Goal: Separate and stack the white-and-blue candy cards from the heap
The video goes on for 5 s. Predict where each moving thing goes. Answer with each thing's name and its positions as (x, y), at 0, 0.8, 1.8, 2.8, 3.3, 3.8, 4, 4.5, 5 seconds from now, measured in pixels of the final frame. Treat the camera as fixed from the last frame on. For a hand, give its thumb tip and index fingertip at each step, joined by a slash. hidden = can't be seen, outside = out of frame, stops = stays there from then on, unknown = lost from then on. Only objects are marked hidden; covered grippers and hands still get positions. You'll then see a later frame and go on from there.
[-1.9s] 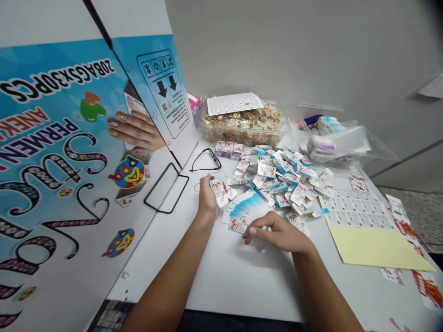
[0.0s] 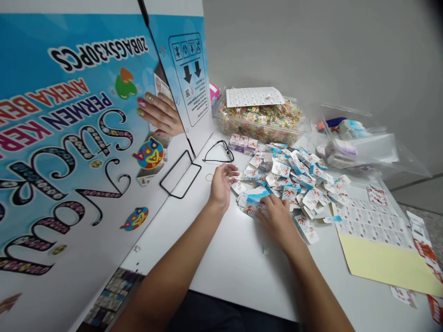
white-and-blue candy card: (260, 207) (262, 198) (266, 206) (252, 211) (257, 212) (266, 210) (291, 198) hidden hidden
left hand: (225, 163)/(233, 168) (278, 215)/(276, 204) (283, 222)/(274, 214) (257, 179)/(271, 200) (254, 179)/(276, 199) unknown
right hand: (258, 211)/(259, 206) (278, 202)/(278, 207) (294, 193)/(293, 204) (264, 205)/(265, 194) (267, 201)/(266, 204) (276, 199)/(280, 194) (303, 190)/(312, 184) (258, 220)/(253, 209) (256, 218)/(257, 204)

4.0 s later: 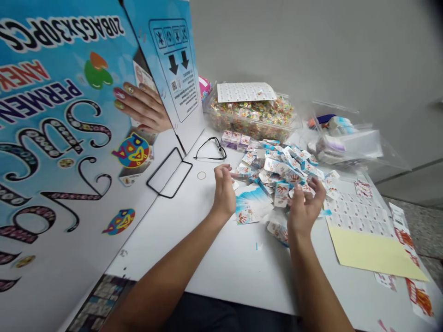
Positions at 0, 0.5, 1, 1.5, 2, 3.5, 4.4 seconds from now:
white-and-blue candy card: hidden (248, 208) (247, 208) (250, 191) (256, 204) (251, 202) (250, 212)
left hand: (223, 170)/(231, 168) (212, 164)/(219, 168) (207, 161)/(217, 165) (263, 189)/(262, 189) (270, 227)/(261, 215) (253, 179)/(249, 200) (261, 193)/(263, 208)
right hand: (294, 186)/(303, 180) (250, 218)/(246, 207) (249, 215)/(249, 201) (243, 208)/(253, 212) (259, 196)/(261, 199) (259, 200)/(263, 196) (258, 201)/(256, 204)

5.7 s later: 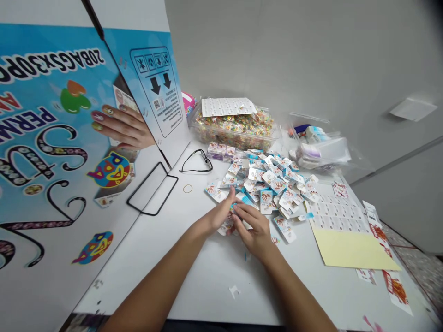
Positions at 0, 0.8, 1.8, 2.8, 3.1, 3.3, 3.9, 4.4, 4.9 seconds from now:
white-and-blue candy card: hidden (233, 220) (248, 200) (245, 216) (245, 214) (244, 213) (244, 211) (244, 212) (247, 214)
left hand: (234, 187)/(247, 211) (208, 174)/(218, 187) (251, 206)/(251, 192) (249, 219)/(248, 220) (248, 218)/(243, 219) (248, 217)/(243, 218) (253, 221)/(239, 222) (251, 214)/(241, 222) (251, 217)/(243, 218)
right hand: (234, 220)/(230, 207) (236, 216)/(236, 209) (243, 206)/(256, 192) (249, 210)/(247, 213) (250, 210)/(246, 213) (250, 210)/(246, 214) (253, 213)/(249, 217) (252, 207)/(251, 210) (254, 210)/(252, 212)

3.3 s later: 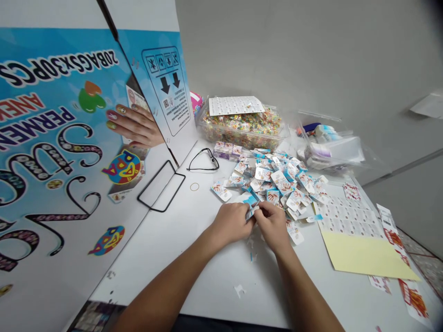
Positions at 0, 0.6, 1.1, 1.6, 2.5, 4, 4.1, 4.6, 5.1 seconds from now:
white-and-blue candy card: (251, 213) (251, 211) (251, 212) (254, 214) (244, 211) (238, 220) (238, 222) (251, 211) (250, 213)
left hand: (255, 216)/(249, 218) (260, 221)/(245, 221) (258, 214)/(248, 221) (257, 217)/(249, 218) (249, 192)/(250, 207) (242, 204)/(251, 220) (244, 202)/(252, 220) (261, 207)/(262, 206) (257, 201)/(258, 212)
right hand: (257, 210)/(252, 214) (260, 213)/(256, 217) (259, 207)/(258, 210) (261, 210)/(259, 212) (260, 213)/(253, 207) (253, 219)/(246, 214) (249, 217)/(245, 217) (266, 204)/(266, 197) (261, 202)/(259, 198)

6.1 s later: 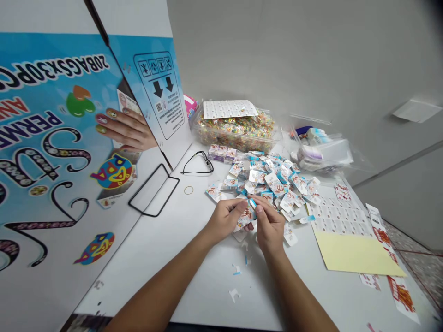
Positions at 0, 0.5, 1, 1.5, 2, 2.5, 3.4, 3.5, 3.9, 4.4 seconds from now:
white-and-blue candy card: hidden hidden hidden hidden hidden hidden (234, 220) (234, 221) (246, 227) (229, 275)
left hand: (248, 202)/(254, 215) (247, 202)/(256, 214) (249, 204)/(255, 218) (247, 204)/(248, 214) (245, 208)/(249, 214) (241, 200)/(243, 210) (194, 180)/(208, 188) (196, 180)/(209, 188) (213, 195)/(212, 197) (244, 300)/(249, 270)
right hand: (257, 207)/(251, 200) (258, 208)/(250, 203) (255, 208)/(248, 204) (252, 208)/(248, 199) (252, 212)/(247, 204) (244, 212)/(240, 197) (235, 231)/(235, 212) (236, 232)/(236, 214) (244, 235)/(254, 215) (237, 303)/(245, 267)

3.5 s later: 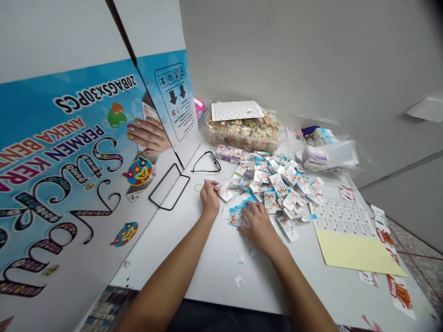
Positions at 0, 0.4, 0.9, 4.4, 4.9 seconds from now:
white-and-blue candy card: (239, 217) (250, 222) (235, 260) (250, 266) (268, 227)
left hand: (205, 179)/(217, 186) (221, 193)/(220, 195) (247, 279)/(252, 257) (201, 279)/(205, 262) (220, 264)/(219, 257)
right hand: (241, 226)/(241, 210) (249, 229)/(258, 212) (241, 283)/(249, 254) (267, 280)/(262, 262) (243, 240)/(245, 227)

